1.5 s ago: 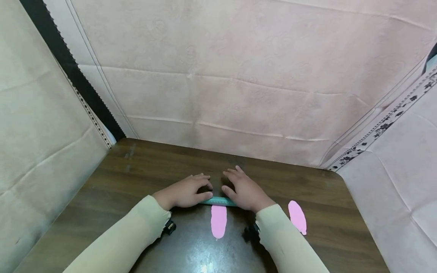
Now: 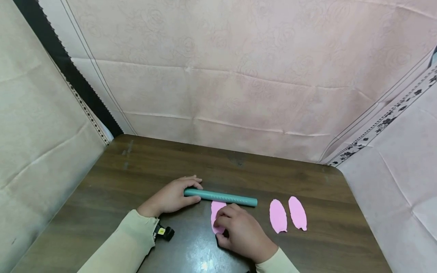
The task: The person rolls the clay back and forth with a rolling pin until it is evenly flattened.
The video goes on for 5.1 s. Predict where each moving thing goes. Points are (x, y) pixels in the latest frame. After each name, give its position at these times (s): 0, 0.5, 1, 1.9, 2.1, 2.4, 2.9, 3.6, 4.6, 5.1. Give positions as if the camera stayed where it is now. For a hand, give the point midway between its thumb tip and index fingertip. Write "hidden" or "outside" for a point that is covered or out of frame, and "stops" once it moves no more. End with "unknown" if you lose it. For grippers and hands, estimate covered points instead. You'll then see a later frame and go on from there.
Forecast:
teal rolling pin: (221, 198) (221, 197) (220, 197) (221, 197) (221, 197) (220, 197) (221, 197) (220, 192) (219, 185) (219, 185)
flat pink clay petal: (218, 215) (218, 215) (217, 215) (217, 214) (217, 213) (218, 213) (218, 211) (217, 207) (235, 182) (265, 187)
left hand: (200, 195) (200, 194) (201, 194) (201, 194) (200, 194) (200, 193) (199, 194) (200, 189) (196, 180) (197, 180)
right hand: (216, 232) (215, 232) (216, 228) (216, 232) (218, 230) (219, 230) (216, 230) (215, 225) (236, 181) (266, 187)

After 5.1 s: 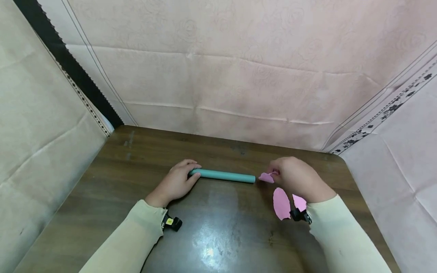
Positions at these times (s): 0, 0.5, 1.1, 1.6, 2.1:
teal rolling pin: (223, 176) (222, 176) (222, 181) (222, 184) (222, 187)
flat pink clay petal: (268, 177) (263, 200) (263, 201) stops
left hand: (200, 171) (200, 171) (202, 176) (203, 180) (203, 186)
right hand: (270, 177) (265, 215) (258, 203) (256, 192) (248, 191)

